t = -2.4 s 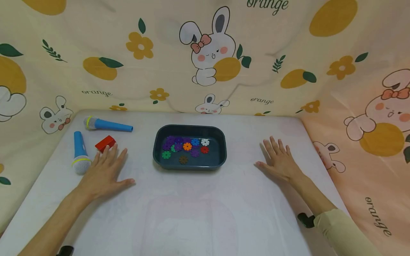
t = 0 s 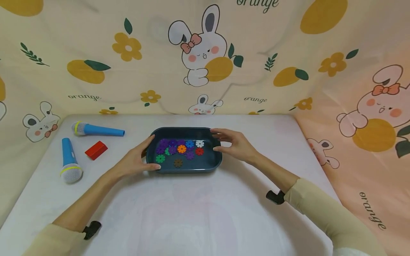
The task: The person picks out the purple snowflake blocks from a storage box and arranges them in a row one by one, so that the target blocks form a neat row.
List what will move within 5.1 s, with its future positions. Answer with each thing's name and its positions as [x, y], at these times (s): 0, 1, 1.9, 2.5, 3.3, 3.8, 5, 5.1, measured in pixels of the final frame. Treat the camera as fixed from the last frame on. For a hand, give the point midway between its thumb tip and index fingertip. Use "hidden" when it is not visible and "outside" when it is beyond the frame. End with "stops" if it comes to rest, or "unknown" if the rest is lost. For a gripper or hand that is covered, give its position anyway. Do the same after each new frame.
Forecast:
purple snowflake block: [190, 154] [190, 154] [190, 154] [186, 156] [183, 154] [182, 150] [203, 117] [204, 117]
right hand: [216, 140] [196, 147] [193, 154] [188, 157] [184, 156] [184, 149] [206, 117] [207, 117]

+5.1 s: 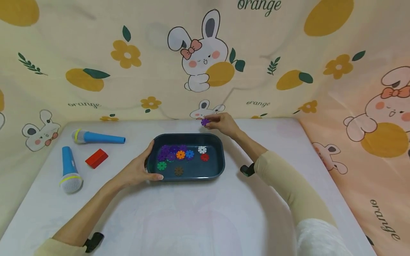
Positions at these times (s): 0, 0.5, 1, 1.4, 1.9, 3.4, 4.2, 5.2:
purple snowflake block: hidden hidden hidden hidden hidden hidden [182, 151] [185, 138]
right hand: [209, 122] [209, 123] [207, 124] [208, 123] [207, 121] [190, 147] [184, 151] [187, 139]

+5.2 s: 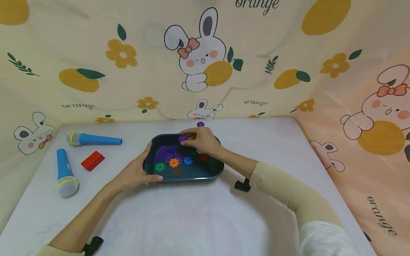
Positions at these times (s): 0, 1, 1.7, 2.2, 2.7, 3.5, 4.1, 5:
purple snowflake block: [183, 139] [206, 120] [209, 123] stops
right hand: [185, 140] [210, 120] [212, 122] [212, 121] [204, 124] [192, 148] [191, 156] [190, 159]

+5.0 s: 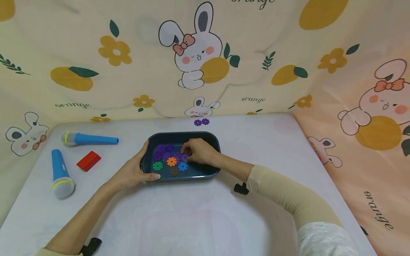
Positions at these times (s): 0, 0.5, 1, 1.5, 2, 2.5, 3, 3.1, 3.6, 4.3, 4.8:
purple snowflake block: [184, 156] [183, 151] [189, 135] [202, 121] [213, 118] [214, 121] stops
right hand: [187, 158] [186, 153] [192, 135] [206, 121] [216, 117] [218, 120] [217, 120] [217, 121] [217, 119] [196, 132] [186, 144]

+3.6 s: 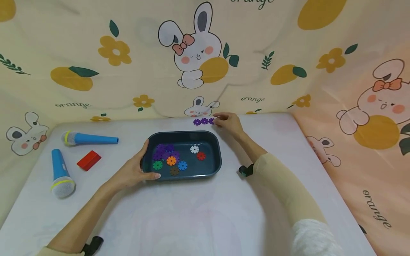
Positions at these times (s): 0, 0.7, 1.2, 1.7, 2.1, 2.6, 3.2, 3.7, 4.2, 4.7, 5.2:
purple snowflake block: hidden hidden hidden hidden [175, 156] [175, 156] [175, 151] [182, 138] [198, 124] [211, 120] [220, 119]
right hand: [217, 118] [196, 132] [186, 144] [179, 157] [178, 160] [177, 160] [179, 152] [187, 138] [203, 124] [216, 120] [225, 119]

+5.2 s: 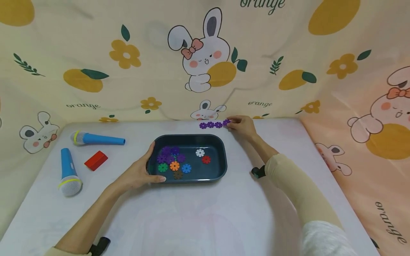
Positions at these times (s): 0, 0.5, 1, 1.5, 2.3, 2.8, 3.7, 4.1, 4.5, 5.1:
purple snowflake block: [181, 158] [181, 158] [181, 158] [181, 158] [181, 158] [181, 158] [181, 157] [182, 152] [191, 141] [209, 130]
right hand: [231, 122] [231, 123] [231, 122] [217, 121] [193, 143] [186, 155] [183, 157] [184, 152] [195, 141] [212, 131]

